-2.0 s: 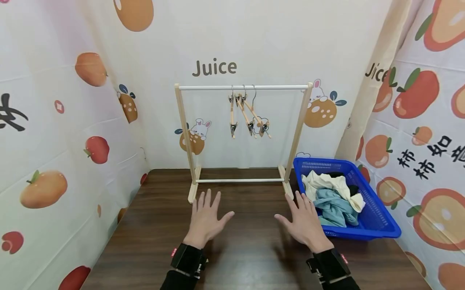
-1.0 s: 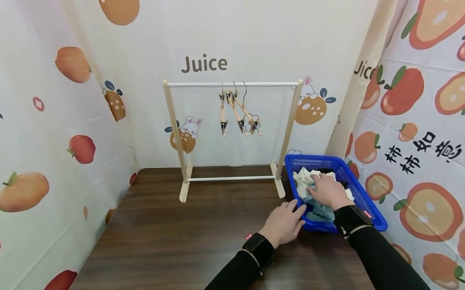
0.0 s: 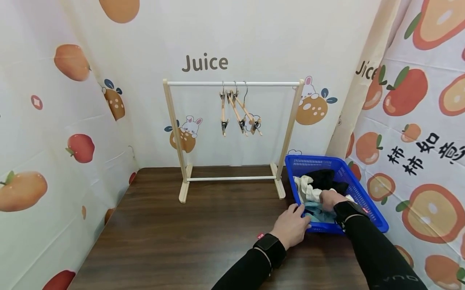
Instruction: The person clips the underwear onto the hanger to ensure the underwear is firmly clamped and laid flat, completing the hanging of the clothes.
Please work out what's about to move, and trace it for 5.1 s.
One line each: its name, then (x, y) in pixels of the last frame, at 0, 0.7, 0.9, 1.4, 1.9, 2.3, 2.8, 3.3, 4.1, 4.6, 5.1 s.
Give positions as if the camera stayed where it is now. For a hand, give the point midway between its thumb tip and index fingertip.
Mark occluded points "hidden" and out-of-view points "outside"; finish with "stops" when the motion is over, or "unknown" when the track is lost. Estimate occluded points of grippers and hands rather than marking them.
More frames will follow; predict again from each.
teal boxer briefs: (321, 205) (320, 201) (317, 200) (303, 194) (289, 197) (274, 195) (248, 184) (243, 192) (252, 218) (245, 221) (241, 223)
cream garment: (315, 185) (323, 205) stops
left hand: (311, 225) (311, 224) (310, 216) (305, 194) (281, 184) (262, 180) (248, 175) (239, 171) (227, 189) (237, 201) (217, 203)

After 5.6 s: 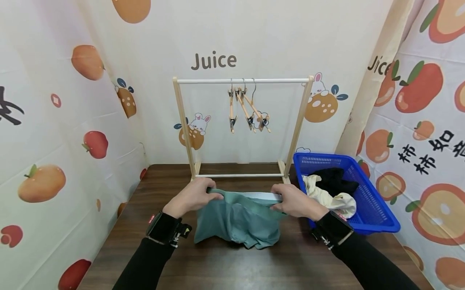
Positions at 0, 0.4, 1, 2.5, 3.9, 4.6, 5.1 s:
teal boxer briefs: (240, 217) (236, 216) (234, 216) (239, 210) (235, 228) stops
left hand: (215, 198) (216, 194) (204, 194) (190, 192) (195, 205) (197, 202) (219, 223)
right hand: (272, 207) (267, 217) (274, 215) (291, 184) (277, 203) (274, 203) (257, 228)

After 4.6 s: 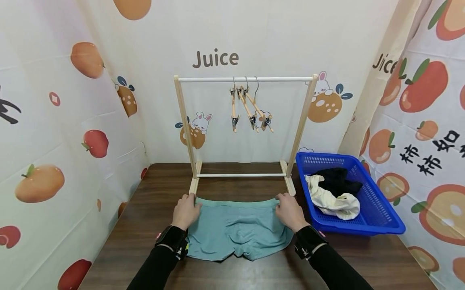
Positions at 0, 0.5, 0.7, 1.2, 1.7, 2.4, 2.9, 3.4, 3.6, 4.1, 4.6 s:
teal boxer briefs: (238, 228) (238, 228) (240, 229) (243, 228) (244, 227) (244, 235) stops
left hand: (199, 202) (221, 224) (222, 225) (226, 246) (227, 255) (202, 241) (178, 246) (189, 239) (204, 231) (218, 237) (228, 232)
right hand: (277, 203) (260, 229) (263, 231) (263, 244) (264, 252) (294, 242) unknown

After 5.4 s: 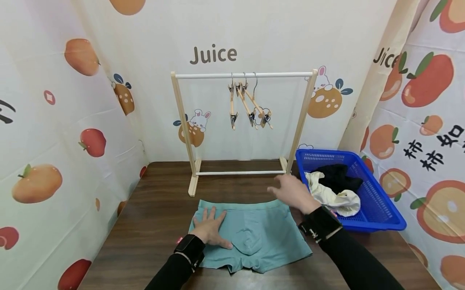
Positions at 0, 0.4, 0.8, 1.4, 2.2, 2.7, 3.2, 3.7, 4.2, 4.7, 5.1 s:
wooden clip hanger: (255, 104) (255, 104) (255, 104) (256, 102) (273, 97) (279, 111) (270, 155) (257, 179) (244, 190) (244, 190) (243, 196)
right hand: (272, 185) (277, 137) (270, 113) (265, 111) (285, 106) (296, 119) (288, 162) (278, 183) (271, 189) (270, 189) (268, 194)

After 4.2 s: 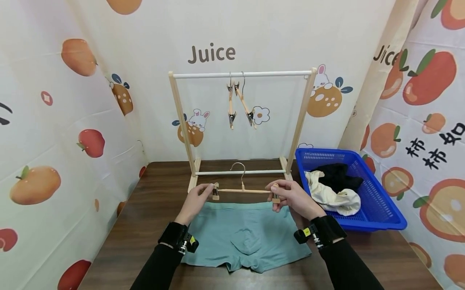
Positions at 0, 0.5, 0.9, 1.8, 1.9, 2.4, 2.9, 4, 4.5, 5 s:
wooden clip hanger: (243, 190) (243, 190) (242, 196) (242, 208) (242, 211) (242, 204) stops
left hand: (212, 187) (213, 191) (215, 198) (215, 209) (214, 211) (216, 206) (217, 203) (225, 240) (224, 244) (225, 244)
right hand: (270, 189) (270, 189) (268, 194) (268, 207) (268, 210) (267, 203) (267, 199) (265, 238) (269, 242) (269, 241)

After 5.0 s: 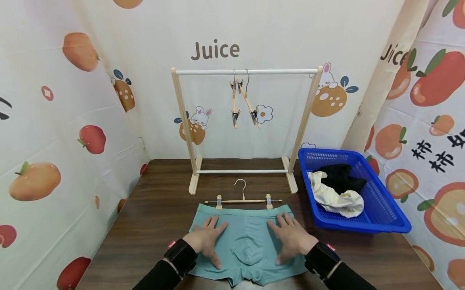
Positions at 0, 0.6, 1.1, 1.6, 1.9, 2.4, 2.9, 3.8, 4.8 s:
left hand: (226, 244) (227, 242) (255, 218) (263, 214) (264, 217) (265, 215) stops
right hand: (270, 242) (265, 242) (272, 225) (271, 224) (271, 200) (269, 198) (266, 196) (267, 198) (267, 201)

